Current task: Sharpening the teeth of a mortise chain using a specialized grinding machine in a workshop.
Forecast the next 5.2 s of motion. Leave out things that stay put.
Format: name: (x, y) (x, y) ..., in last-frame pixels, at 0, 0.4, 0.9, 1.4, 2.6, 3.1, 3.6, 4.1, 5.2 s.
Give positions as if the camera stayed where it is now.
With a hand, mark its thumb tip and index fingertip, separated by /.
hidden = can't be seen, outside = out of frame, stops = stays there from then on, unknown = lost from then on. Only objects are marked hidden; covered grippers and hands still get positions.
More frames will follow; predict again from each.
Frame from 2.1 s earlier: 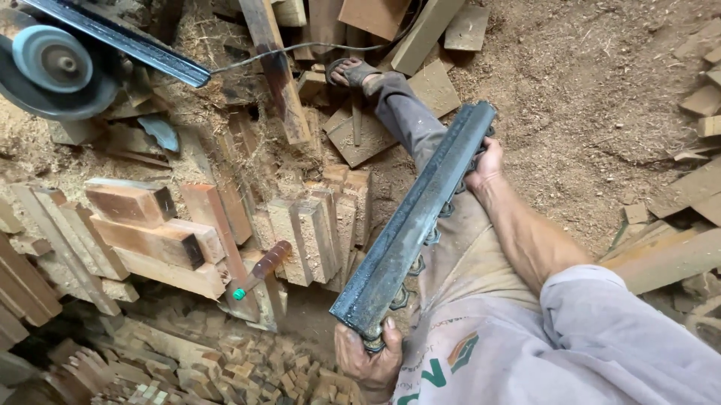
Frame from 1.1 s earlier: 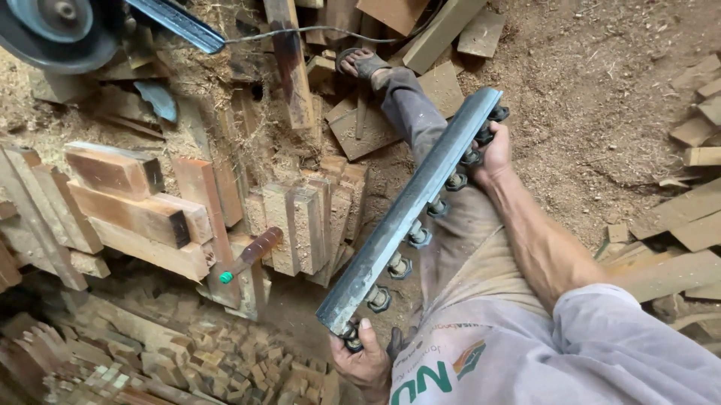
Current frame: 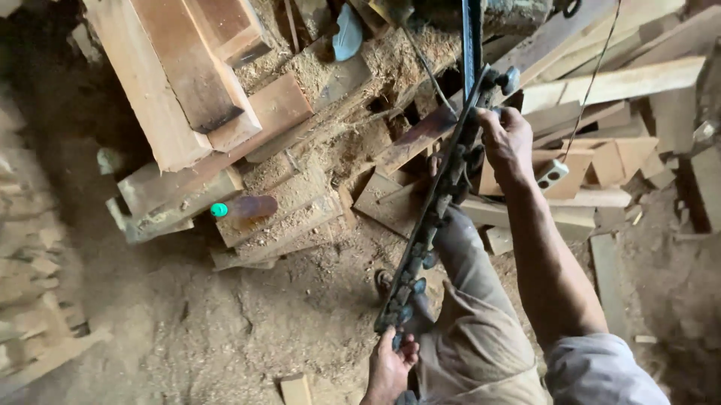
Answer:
long metal blade-holder jig with a row of knobs: (439, 205) (460, 171) (472, 136) (476, 109) (475, 99) (470, 93) (463, 13) outside (474, 78)
left hand: (392, 329)/(401, 330) (459, 299)/(476, 309) (478, 267)/(502, 277) (480, 234)/(497, 241) (494, 254)/(499, 255) (448, 268)/(463, 274) (354, 311)/(366, 317) (368, 317)/(372, 325) (475, 246)/(496, 266)
right hand: (483, 111)/(493, 128) (464, 61)/(476, 75) (468, 30)/(481, 46) (503, 72)/(517, 70) (479, 213)/(489, 198) (481, 212)/(485, 194) (476, 118)/(478, 99) outside (483, 192)/(490, 175)

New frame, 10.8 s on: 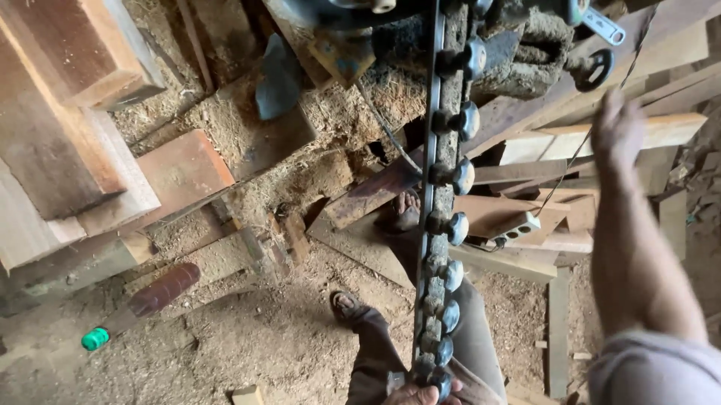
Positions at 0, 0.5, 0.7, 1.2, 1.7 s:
right hand: (608, 95)/(597, 117) (559, 140)/(565, 148) (611, 41)/(604, 65) (616, 54)/(601, 76) (607, 50)/(598, 61)

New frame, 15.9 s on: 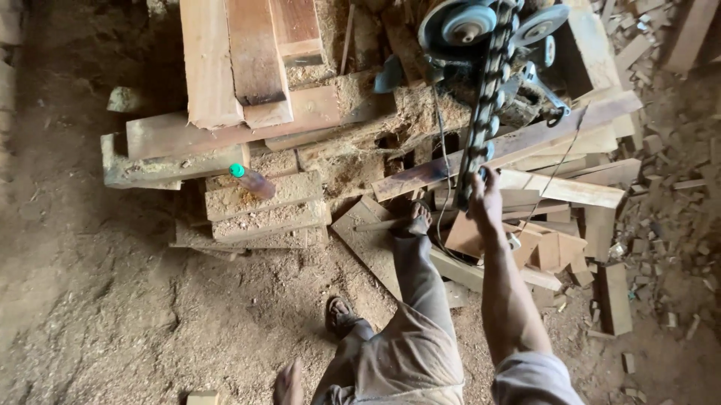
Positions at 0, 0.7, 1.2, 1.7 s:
long metal blade-holder jig with a row of knobs: (489, 96) (482, 141) (487, 136) (485, 134)
right hand: (476, 173)/(482, 165) (468, 236)/(474, 236) (516, 153)/(518, 156) (508, 56)/(515, 75)

